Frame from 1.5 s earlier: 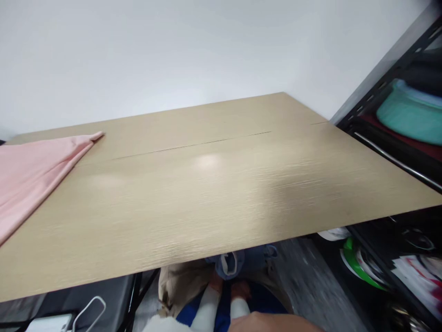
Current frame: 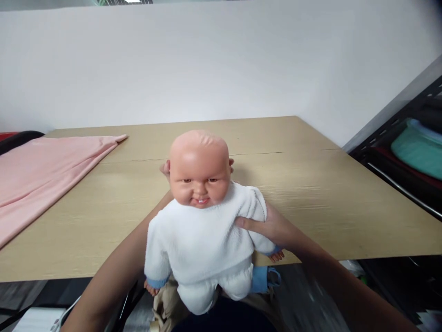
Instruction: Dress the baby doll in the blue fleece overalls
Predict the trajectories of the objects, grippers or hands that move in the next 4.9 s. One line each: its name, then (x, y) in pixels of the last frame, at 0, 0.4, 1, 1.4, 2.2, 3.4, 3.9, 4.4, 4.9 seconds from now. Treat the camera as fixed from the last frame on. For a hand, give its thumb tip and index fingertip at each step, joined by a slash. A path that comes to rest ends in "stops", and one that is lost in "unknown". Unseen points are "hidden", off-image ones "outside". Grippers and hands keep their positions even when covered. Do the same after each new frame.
baby doll: (206, 235) (212, 220) (213, 183) (214, 178) (212, 179) (210, 172) stops
blue fleece overalls: (262, 279) (262, 279) (262, 279) (262, 279) (262, 279) (262, 279) (247, 274) (252, 283) (233, 263)
left hand: (171, 155)/(217, 152) (187, 144)/(196, 152) (199, 130)/(211, 134) (203, 130)/(212, 135) (205, 130)/(212, 136) outside (238, 279)/(237, 259) outside/(259, 278) (253, 287)/(256, 248)
right hand: (235, 222)/(231, 191) (235, 194)/(230, 187) (255, 171)/(246, 171) (250, 184)/(247, 173) (246, 186)/(246, 175) (270, 299)/(269, 312) (264, 273)/(265, 271) (291, 286)/(290, 280) (284, 282)/(275, 251)

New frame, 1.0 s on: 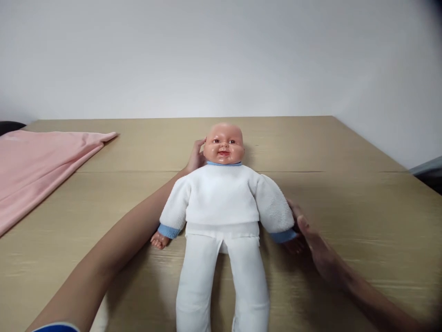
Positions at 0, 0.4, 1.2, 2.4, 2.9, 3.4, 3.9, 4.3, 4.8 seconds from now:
baby doll: (222, 214) (224, 206) (221, 208) (223, 232) stops
left hand: (206, 136)/(222, 142) (211, 136)/(223, 141) (214, 135)/(223, 144) outside outside/(247, 312) outside outside outside/(247, 322) (261, 313)/(230, 261)
right hand: (292, 214)/(271, 202) (278, 226)/(273, 206) (272, 228)/(271, 209) outside outside outside outside unknown

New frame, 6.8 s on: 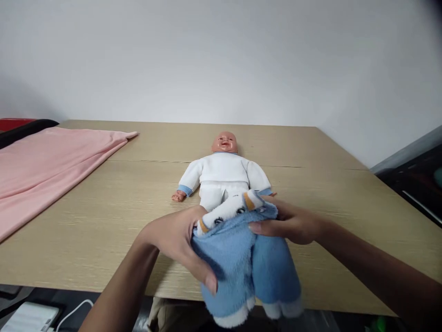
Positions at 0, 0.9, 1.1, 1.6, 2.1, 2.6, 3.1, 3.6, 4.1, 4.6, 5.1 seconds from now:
blue fleece overalls: (245, 254) (235, 268) (233, 274) (223, 271) (223, 273) (221, 257) (217, 250) (220, 234) (224, 232) (229, 237) (239, 240)
left hand: (221, 290)/(240, 251) (210, 259)/(213, 273) (225, 279)/(220, 262) (202, 259)/(202, 244) (202, 271)/(202, 253) (195, 250)/(196, 231) (194, 244)/(195, 235) (198, 238)/(200, 225) (194, 209)/(191, 214) (204, 200)/(198, 181) (240, 221)/(239, 221)

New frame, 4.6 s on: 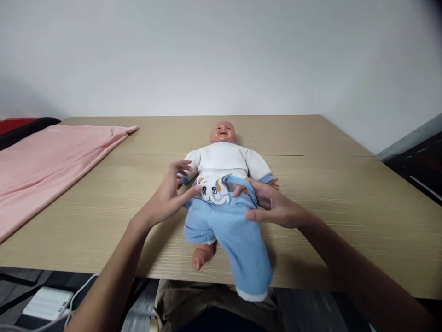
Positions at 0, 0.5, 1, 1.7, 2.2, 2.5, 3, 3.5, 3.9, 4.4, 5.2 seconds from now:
blue fleece overalls: (227, 221) (236, 223) (234, 226) (236, 213) (245, 235) (251, 240) (248, 246) (249, 243) (242, 236) (240, 223) (230, 214)
left hand: (202, 188)/(196, 170) (236, 204)/(237, 206) (227, 229)/(236, 221) (235, 221)/(233, 214) (243, 237)/(247, 228) (241, 238)/(248, 230) (243, 237)/(252, 223) (241, 237)/(266, 218) (240, 235)/(265, 211) (245, 230)/(248, 227) (210, 215)/(204, 202)

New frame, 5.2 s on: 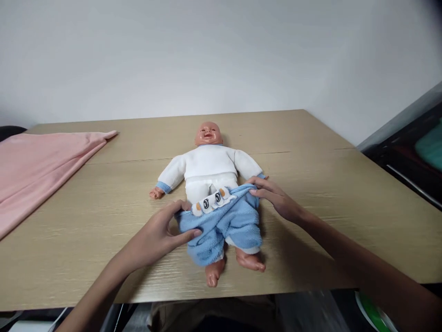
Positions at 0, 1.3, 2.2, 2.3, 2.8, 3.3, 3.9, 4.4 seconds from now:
blue fleece overalls: (221, 221) (216, 185) (219, 193) (219, 193) (219, 189) (220, 191) (221, 186) (221, 186)
left hand: (200, 225)/(193, 210) (192, 175)/(190, 178) (194, 178)/(200, 178) (195, 176)/(198, 182) (192, 169)/(191, 171) (192, 190)/(196, 182) (197, 177)/(195, 174) (188, 164)/(191, 168)
right hand: (248, 190)/(248, 195) (235, 168)/(238, 171) (245, 172)/(247, 177) (247, 171)/(251, 177) (238, 167)/(243, 169) (240, 175)/(245, 177) (241, 170)/(239, 167) (248, 161)/(247, 167)

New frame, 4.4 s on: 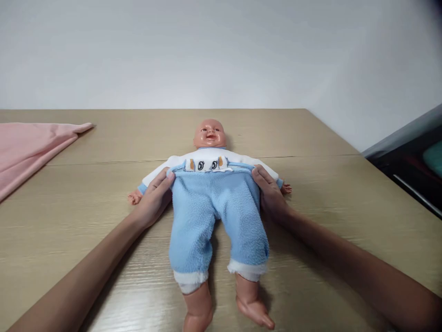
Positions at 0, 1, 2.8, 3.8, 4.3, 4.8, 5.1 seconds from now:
baby doll: (213, 186) hidden (215, 184) (218, 186) (215, 183) (218, 179) (218, 175)
blue fleece overalls: (216, 201) (198, 201) (216, 199) (218, 202) (221, 200) stops
left hand: (176, 173)/(180, 177) (161, 169)/(166, 173) (189, 157)/(188, 158) (179, 181)/(183, 163) (215, 160)/(214, 151) (256, 167)/(254, 167) (261, 172)/(262, 172)

